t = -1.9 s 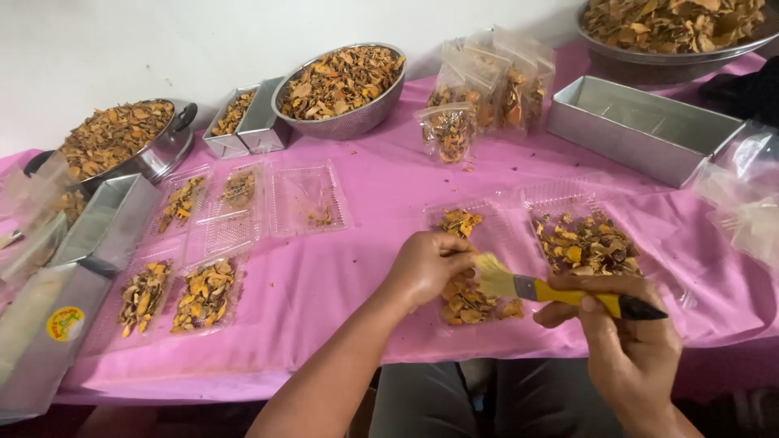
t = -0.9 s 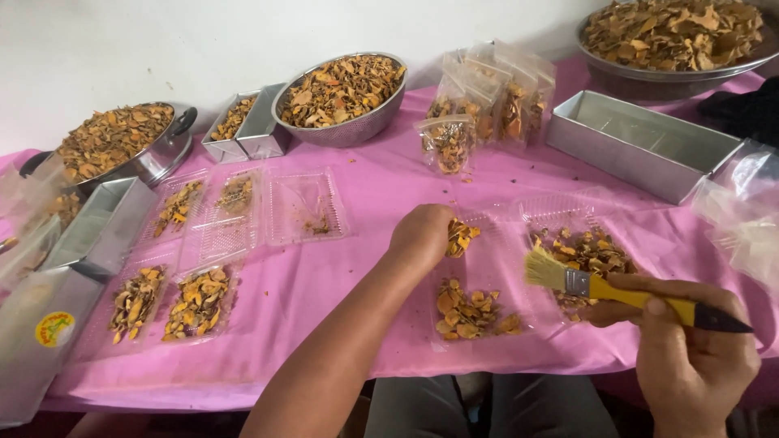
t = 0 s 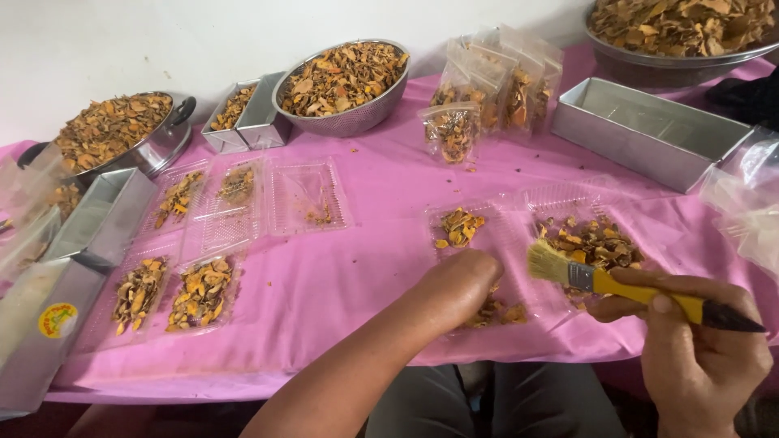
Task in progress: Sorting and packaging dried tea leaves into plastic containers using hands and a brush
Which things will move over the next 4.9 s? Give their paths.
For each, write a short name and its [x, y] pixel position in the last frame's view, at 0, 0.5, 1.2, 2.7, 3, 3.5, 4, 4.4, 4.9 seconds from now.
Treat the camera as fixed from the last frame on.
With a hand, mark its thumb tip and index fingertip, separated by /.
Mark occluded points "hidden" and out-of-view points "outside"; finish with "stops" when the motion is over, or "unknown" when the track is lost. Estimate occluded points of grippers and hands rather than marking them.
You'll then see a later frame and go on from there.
yellow-handled paintbrush: [641, 291] [594, 298] [646, 267] [682, 275] [643, 284] [604, 280] [649, 277] [656, 283] [648, 289]
dried orange-brown slice: hidden [491, 251] [479, 230] hidden hidden hidden hidden hidden hidden
left hand: [472, 294]/[471, 271] [491, 255]/[498, 237] [481, 234]/[475, 211] [453, 294]/[460, 302] [497, 270]/[493, 266] [486, 269]/[487, 262] [446, 217]/[460, 224] [482, 255]/[469, 243] [483, 295]/[469, 284]
right hand: [657, 294]/[655, 284] [618, 307]/[606, 293] [663, 271]/[662, 261] [703, 277]/[684, 271] [666, 289]/[665, 282] [624, 282]/[598, 267] [665, 280]/[666, 271] [674, 284]/[672, 279] [669, 294]/[671, 285]

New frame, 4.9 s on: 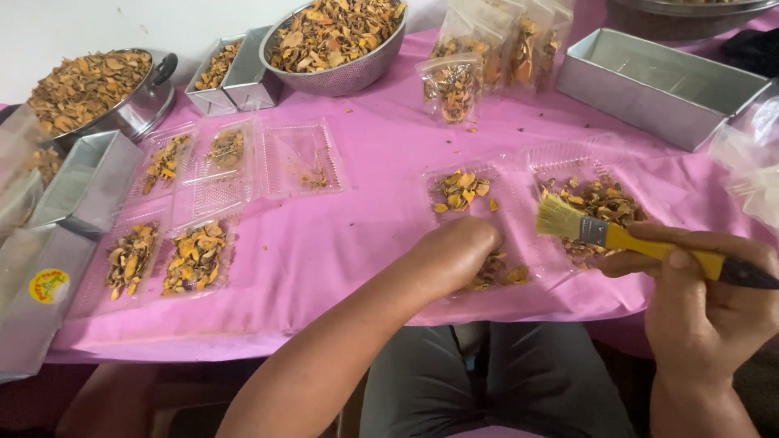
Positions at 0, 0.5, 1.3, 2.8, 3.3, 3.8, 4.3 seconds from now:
yellow-handled paintbrush: [655, 246] [613, 266] [645, 246] [648, 262] [650, 264] [642, 259] [632, 244]
dried orange-brown slice: hidden [492, 236] [481, 187] hidden hidden hidden hidden
dried orange-brown slice: hidden hidden hidden hidden hidden [499, 241] [493, 215]
left hand: [483, 256]/[470, 244] [482, 241]/[490, 237] [479, 196]/[482, 199] [423, 252]/[445, 260] [449, 248]/[449, 233] [491, 249]/[494, 247] [493, 234]/[494, 224]
right hand: [677, 250]/[679, 242] [633, 270]/[625, 258] [663, 252]/[670, 236] [663, 264]/[652, 250] [665, 268]/[663, 254] [665, 269]/[663, 254] [654, 248]/[657, 239]

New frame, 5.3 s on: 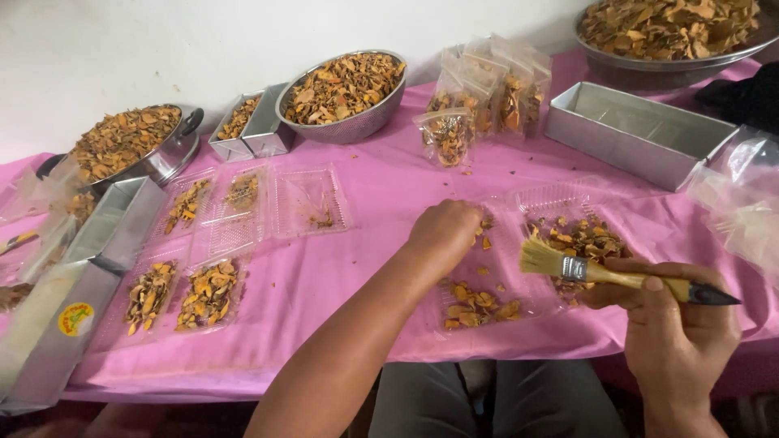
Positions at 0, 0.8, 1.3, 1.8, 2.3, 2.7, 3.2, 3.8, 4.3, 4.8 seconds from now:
yellow-handled paintbrush: [626, 279] [619, 285] [600, 273] [641, 273] [635, 282] [631, 284] [588, 309] [570, 300] [586, 296] [618, 285]
dried orange-brown slice: hidden [483, 270] [480, 246] hidden hidden hidden hidden hidden hidden hidden
dried orange-brown slice: hidden hidden hidden hidden hidden hidden [473, 270] [479, 264] [478, 260] [465, 203]
left hand: [448, 234]/[463, 244] [478, 274]/[486, 269] [481, 254]/[484, 248] [450, 225]/[463, 232] [465, 313]/[471, 325] [472, 314]/[471, 306] [467, 275]/[475, 266] [477, 274]/[483, 260] [478, 264]/[481, 257] [455, 205]/[466, 201]
right hand: [648, 282]/[644, 277] [644, 293]/[634, 278] [622, 277]/[617, 266] [667, 278]/[673, 268] [665, 286]/[680, 278] [660, 289]/[667, 279] [608, 314]/[596, 300] [593, 300]/[582, 299] [611, 299]/[603, 292] [640, 285]/[631, 283]

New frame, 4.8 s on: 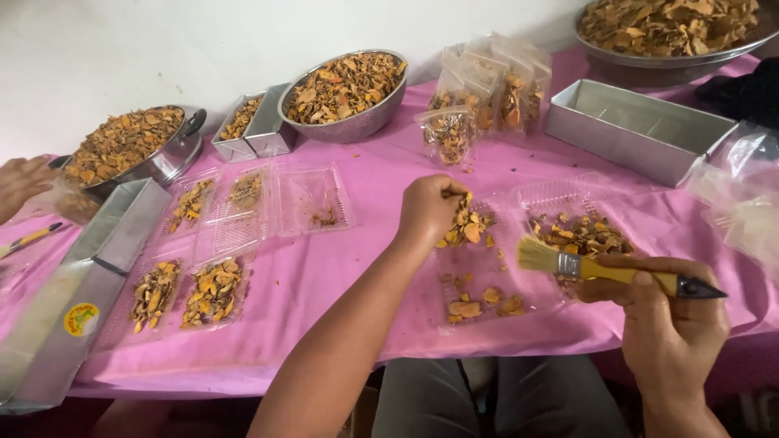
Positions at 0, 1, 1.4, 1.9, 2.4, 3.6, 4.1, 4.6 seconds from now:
yellow-handled paintbrush: [618, 274] [647, 277] [597, 271] [625, 271] [607, 272] [588, 276] [588, 275] [605, 272]
small bunch of dried slices: hidden hidden hidden hidden hidden [493, 311] [482, 315] [475, 271]
left hand: [457, 200]/[468, 195] [482, 275]/[482, 276] [489, 249]/[491, 229] [456, 234]/[492, 218] [468, 311]/[475, 308] [469, 308]/[498, 309] [472, 320]/[459, 324] [481, 280]/[487, 272]
right hand: [640, 274]/[631, 271] [669, 279]/[665, 275] [620, 276]/[619, 264] [645, 273]/[645, 266] [628, 273]/[624, 265] [604, 278]/[599, 271] [604, 277]/[604, 269] [626, 272]/[625, 262]

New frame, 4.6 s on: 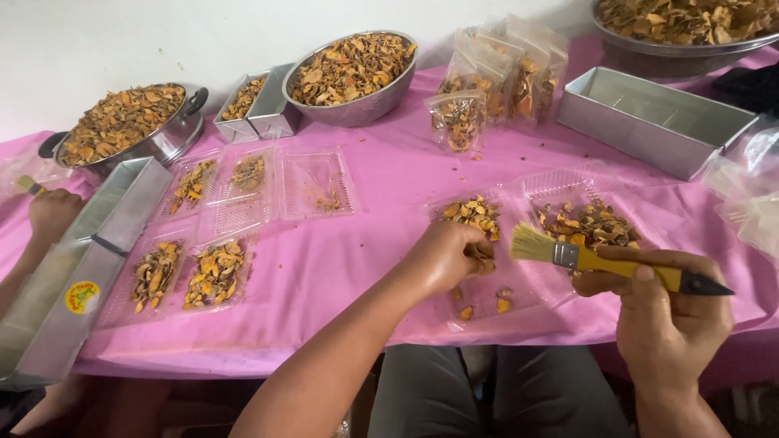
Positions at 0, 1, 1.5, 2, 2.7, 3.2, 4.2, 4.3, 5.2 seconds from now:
yellow-handled paintbrush: [618, 265] [600, 258] [620, 257] [600, 252] [617, 267] [622, 270] [604, 272] stops
small bunch of dried slices: [482, 260] [488, 254] [490, 253] [484, 243] [471, 196] hidden hidden hidden hidden
left hand: [488, 270]/[494, 262] [498, 267]/[499, 246] [490, 261]/[506, 251] [495, 256]/[504, 240] [474, 200]/[477, 186] [444, 235]/[462, 243] [448, 324]/[456, 318] [443, 314]/[459, 321] [477, 298]/[487, 304]
right hand: [641, 266]/[639, 255] [616, 259]/[611, 252] [649, 255]/[654, 248] [626, 251]/[626, 247] [641, 268]/[638, 259] [639, 269]/[635, 257] [621, 270]/[610, 262] [621, 271]/[622, 268] [619, 270]/[613, 266]

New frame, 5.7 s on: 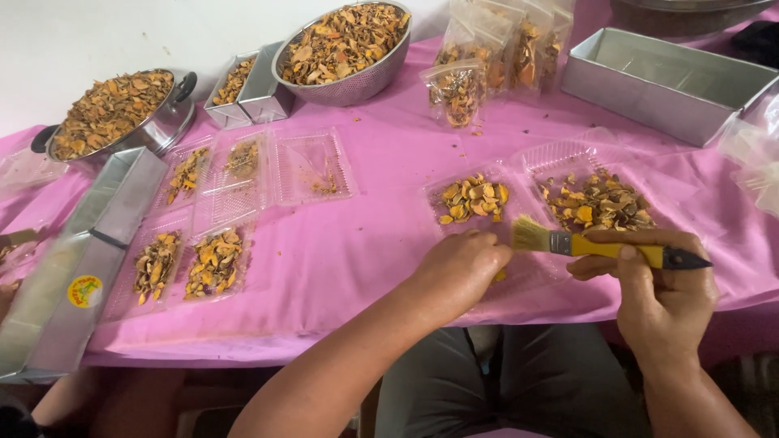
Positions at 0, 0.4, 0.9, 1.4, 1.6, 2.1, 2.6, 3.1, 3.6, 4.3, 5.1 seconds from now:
yellow-handled paintbrush: [609, 248] [607, 249] [607, 249] [613, 248] [617, 245] [599, 235] [606, 243] [639, 237] [638, 243] [639, 245] [621, 252]
dried orange-brown slice: [499, 275] hidden hidden hidden [492, 270] [493, 206] [484, 190] [476, 170] hidden hidden hidden
dried orange-brown slice: hidden hidden hidden hidden hidden [483, 278] [483, 278] [483, 278] [483, 278] [490, 247] [499, 212]
left hand: [476, 274]/[487, 279] [473, 290]/[491, 298] [462, 287]/[472, 302] [482, 282]/[479, 272] [481, 270]/[500, 278] [493, 220]/[493, 199] [482, 193]/[479, 178] [451, 179]/[481, 165] [450, 190]/[466, 195] [458, 290]/[466, 297] [501, 215]/[502, 213]
right hand: [627, 245]/[620, 241] [628, 244]/[616, 242] [626, 245]/[612, 243] [634, 246]/[628, 238] [640, 243]/[636, 238] [625, 240]/[631, 234] [629, 243]/[624, 236] [663, 239]/[661, 230] [661, 244]/[651, 236] [661, 248]/[662, 242] [645, 261]/[623, 249]

